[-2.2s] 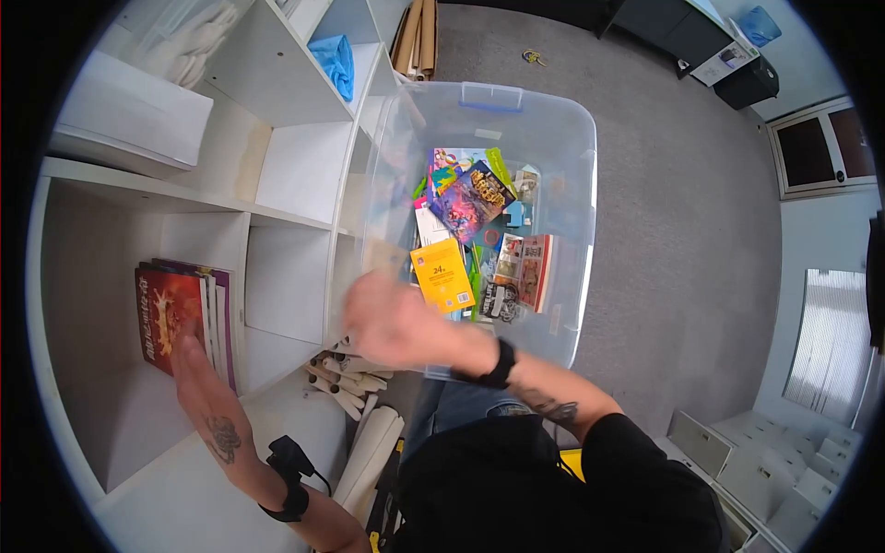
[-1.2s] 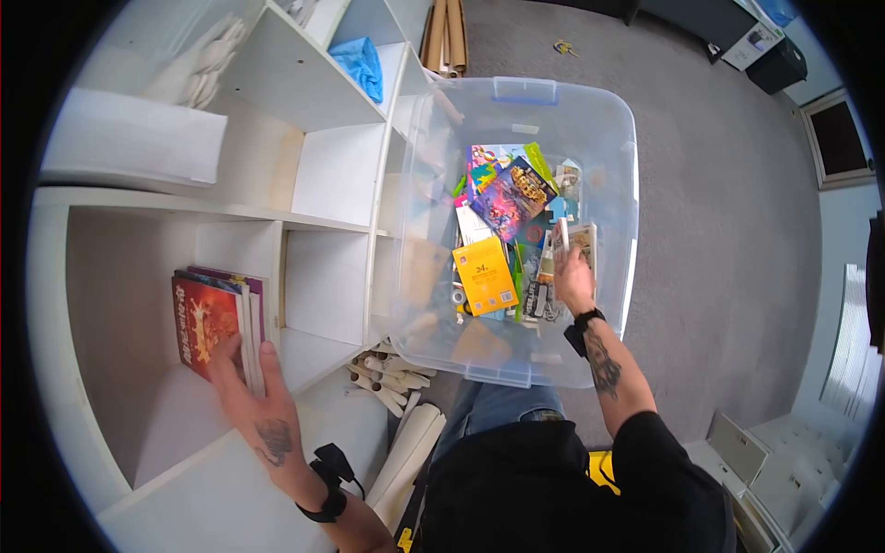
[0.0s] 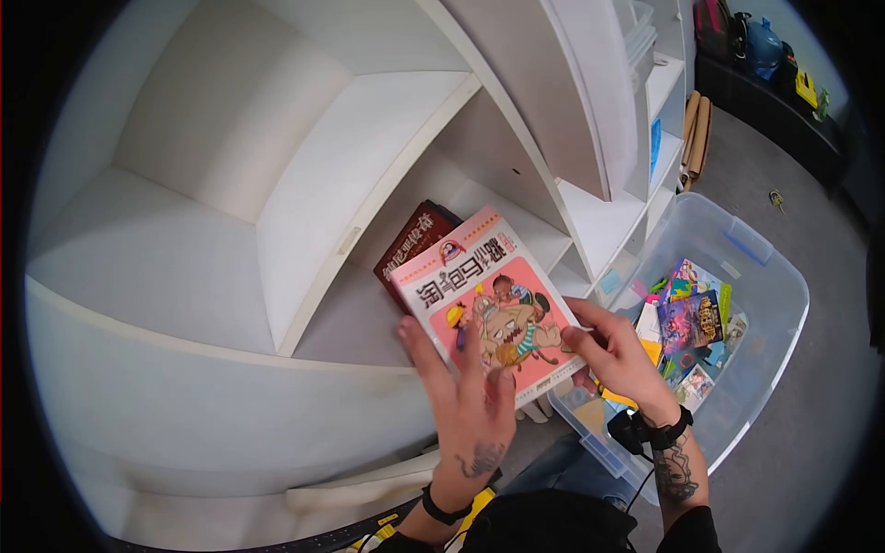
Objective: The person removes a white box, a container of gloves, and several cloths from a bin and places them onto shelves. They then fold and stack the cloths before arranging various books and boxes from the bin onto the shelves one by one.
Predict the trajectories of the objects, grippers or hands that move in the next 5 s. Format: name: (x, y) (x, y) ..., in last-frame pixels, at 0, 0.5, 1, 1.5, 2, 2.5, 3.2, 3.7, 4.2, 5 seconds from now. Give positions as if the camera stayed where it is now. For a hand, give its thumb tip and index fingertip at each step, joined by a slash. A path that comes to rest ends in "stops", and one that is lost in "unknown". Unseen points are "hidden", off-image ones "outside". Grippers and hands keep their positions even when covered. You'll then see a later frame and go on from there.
pink cartoon-cover books: (487, 307) (455, 263) (491, 254) (511, 236) (462, 253) (403, 264) hidden hidden hidden hidden
purple book with gold title: (690, 322) (690, 322) (690, 322) (693, 319) (698, 344) (522, 357) (441, 259) (432, 236) (422, 248) (422, 248)
Come to the Zany Zoo picture books: (696, 282) (696, 282) (696, 282) (696, 282) (696, 282) (696, 282) (696, 282) (696, 282) (702, 316) (694, 363)
left hand: (499, 372)/(474, 324) (518, 288)/(470, 251) (513, 272)/(484, 235) (518, 268)/(493, 235) (503, 275)/(479, 237) (456, 392)/(454, 358) (501, 285)/(470, 256) (504, 271)/(480, 233) stops
right hand: (570, 333)/(552, 309) (649, 297)/(628, 305) (686, 378)/(683, 377) (680, 349)/(679, 344) (705, 364)/(706, 356) (617, 389)/(610, 387) (660, 340)/(652, 335) (688, 353)/(688, 352) (704, 340)/(702, 340) (632, 386)/(647, 386)

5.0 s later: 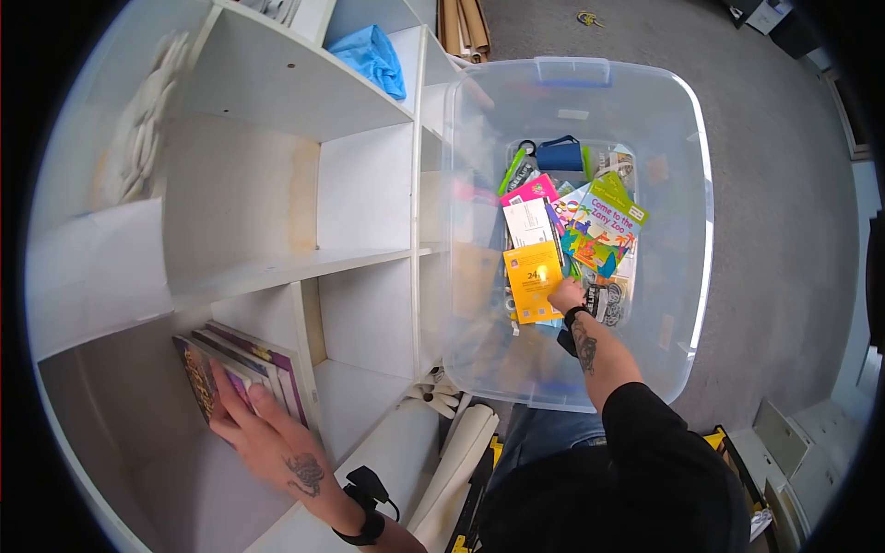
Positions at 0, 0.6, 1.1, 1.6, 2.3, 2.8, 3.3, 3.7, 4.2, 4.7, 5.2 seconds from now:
yellow vocabulary book: (535, 282) (511, 297) (384, 413) (272, 405) (212, 390) (202, 385) (220, 389) (230, 393) (230, 393) (230, 393) hidden
Come to the Zany Zoo picture books: (599, 228) (599, 228) (599, 228) (599, 228) (604, 223) (594, 231) (582, 218) (581, 344) (458, 397) (257, 428) (207, 421)
left hand: (247, 389)/(213, 363) (283, 453)/(249, 447) (322, 518)/(304, 484) (303, 502)/(229, 473) (242, 397)/(215, 388) (245, 391)/(219, 386) (239, 399)/(205, 394) (533, 386)/(500, 342) (431, 468)/(357, 444) (350, 538)/(294, 520) (257, 439)/(221, 427)
right hand: (551, 293)/(568, 282) (521, 317)/(528, 319) (429, 551)/(410, 537) (286, 467)/(292, 458) (597, 260)/(602, 249) (617, 222)/(629, 202) (610, 226)/(616, 224) (667, 355)/(669, 336) (539, 428)/(526, 372) (332, 477)/(304, 450) (206, 423)/(231, 387)

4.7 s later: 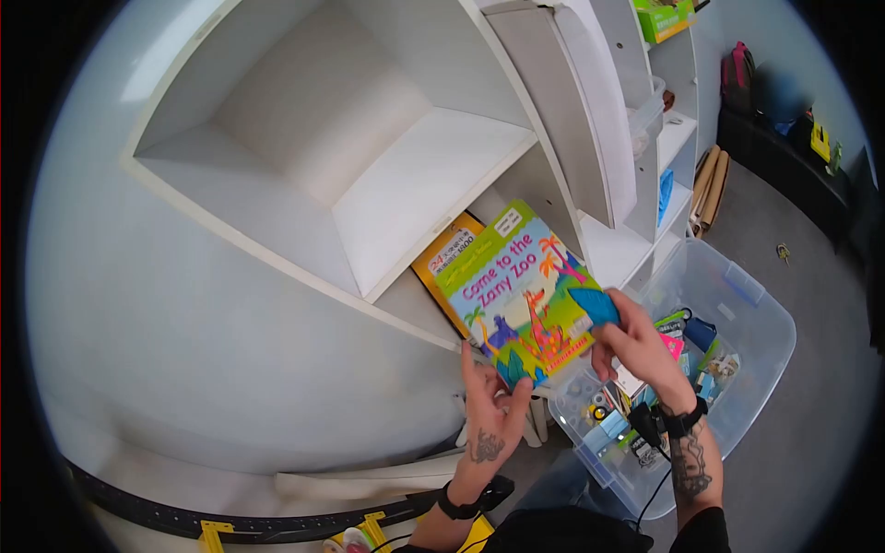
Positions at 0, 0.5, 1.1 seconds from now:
Come to the Zany Zoo picture books: (519, 294) (480, 260) (594, 258)
left hand: (523, 381)/(487, 349) (515, 298)/(503, 273) (535, 267)/(508, 254)
right hand: (601, 329)/(587, 314) (554, 264)/(554, 267) (671, 426)/(670, 429)

